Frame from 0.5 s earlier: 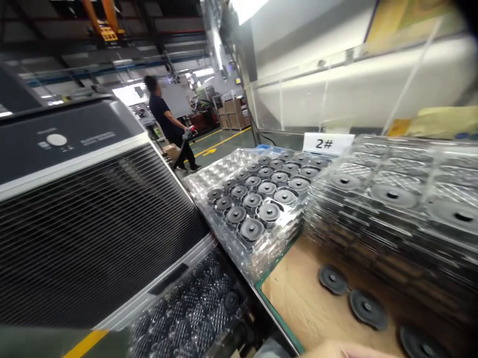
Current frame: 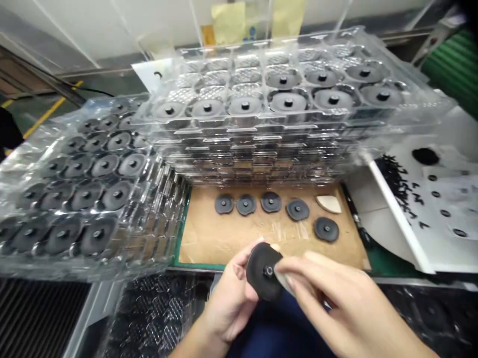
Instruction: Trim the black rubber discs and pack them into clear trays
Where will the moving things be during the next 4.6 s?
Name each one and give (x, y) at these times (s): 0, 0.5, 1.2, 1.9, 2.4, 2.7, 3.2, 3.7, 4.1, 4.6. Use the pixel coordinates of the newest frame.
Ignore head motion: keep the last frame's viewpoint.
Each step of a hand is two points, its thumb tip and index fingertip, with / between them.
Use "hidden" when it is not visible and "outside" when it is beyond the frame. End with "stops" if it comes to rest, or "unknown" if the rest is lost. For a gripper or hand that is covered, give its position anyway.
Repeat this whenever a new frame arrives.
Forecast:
black rubber disc: (267, 271) (275, 260) (263, 239) (268, 250) (273, 259) (270, 256) (283, 265) (276, 255) (271, 247) (265, 242)
cream wedge-shaped sponge: (285, 280) (288, 267) (290, 258) (285, 243) (279, 224) (283, 256) (282, 242) (280, 223) (301, 236) (279, 235)
left hand: (261, 297)/(261, 244) (274, 277)/(270, 246) (257, 241)/(262, 227) (269, 251)/(260, 226) (277, 265)/(274, 238) (270, 258)/(264, 230) (289, 265)/(284, 244) unknown
right hand: (287, 285)/(269, 281) (268, 261)/(249, 271) (289, 263)/(285, 251) (269, 241)/(254, 233) (283, 234)/(264, 236) (287, 245)/(278, 241) (295, 247)/(267, 246) (293, 231)/(272, 230) (300, 240)/(289, 232) (291, 237)/(274, 232)

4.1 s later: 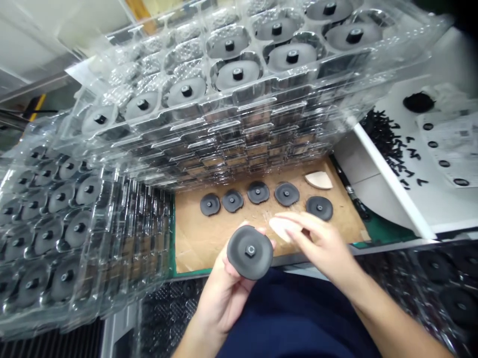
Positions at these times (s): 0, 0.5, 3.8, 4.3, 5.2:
black rubber disc: (250, 252) (244, 246) hidden (240, 252) (242, 274)
cream wedge-shaped sponge: (284, 228) (254, 238) hidden (269, 231) hidden
left hand: (246, 252)/(247, 224) (233, 249)/(238, 224) unknown
right hand: (283, 233)/(271, 226) (267, 237)/(249, 235) (254, 247)/(234, 254) (267, 236)/(254, 227) (232, 262)/(218, 278)

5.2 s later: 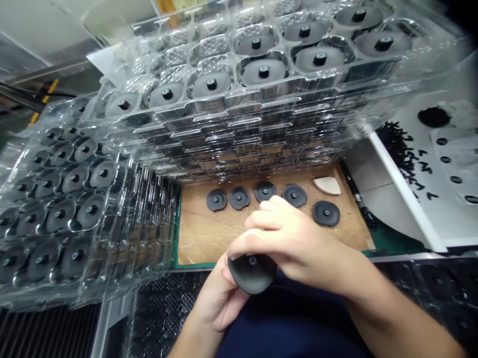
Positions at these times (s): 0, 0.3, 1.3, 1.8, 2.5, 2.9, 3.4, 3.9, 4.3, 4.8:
black rubber disc: (252, 266) (253, 269) (257, 284) (260, 293) (244, 257) (238, 245) (238, 265) (232, 273) (235, 264) (240, 266)
cream wedge-shaped sponge: hidden hidden hidden hidden (284, 230) (277, 212) (230, 261) (266, 250) (282, 245) (248, 234)
right hand: (247, 253)/(230, 268) (256, 239)/(236, 249) (256, 261)/(235, 267) (256, 262)/(235, 274) (281, 235)/(281, 222) (278, 214)/(274, 206) (238, 275)/(217, 272) (267, 232)/(246, 230) (287, 239)/(281, 232) (261, 240)/(239, 235)

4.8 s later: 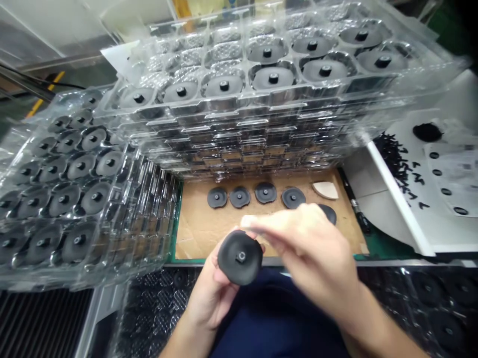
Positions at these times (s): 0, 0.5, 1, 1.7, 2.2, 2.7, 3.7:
black rubber disc: (240, 258) (233, 249) (237, 244) (234, 243) (248, 252) (247, 266) (247, 259)
cream wedge-shaped sponge: (250, 226) (266, 244) (232, 238) (241, 271) (270, 258) hidden hidden
left hand: (232, 266)/(241, 227) (222, 259)/(232, 224) (233, 254)/(232, 222) (239, 247)/(233, 219) (246, 263)/(250, 226) (241, 263)/(255, 234) (262, 283)/(213, 230)
right hand: (262, 232)/(241, 227) (268, 237)/(260, 236) (257, 236)/(240, 233) (240, 258)/(222, 258) (272, 253)/(255, 253) (251, 237)/(229, 243) (282, 237)/(274, 231)

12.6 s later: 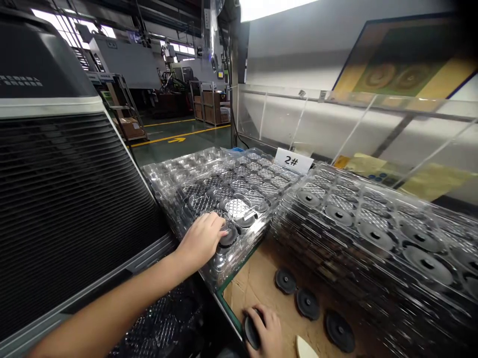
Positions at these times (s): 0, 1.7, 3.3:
black rubber disc: (252, 329) (262, 326) (262, 326)
clear plastic tray: hidden (254, 244) (233, 204)
left hand: (224, 231)/(223, 232) (150, 183)/(144, 167) (168, 182)/(167, 180)
right hand: (253, 340)/(243, 312) (349, 312)/(334, 270) (232, 251)/(231, 269)

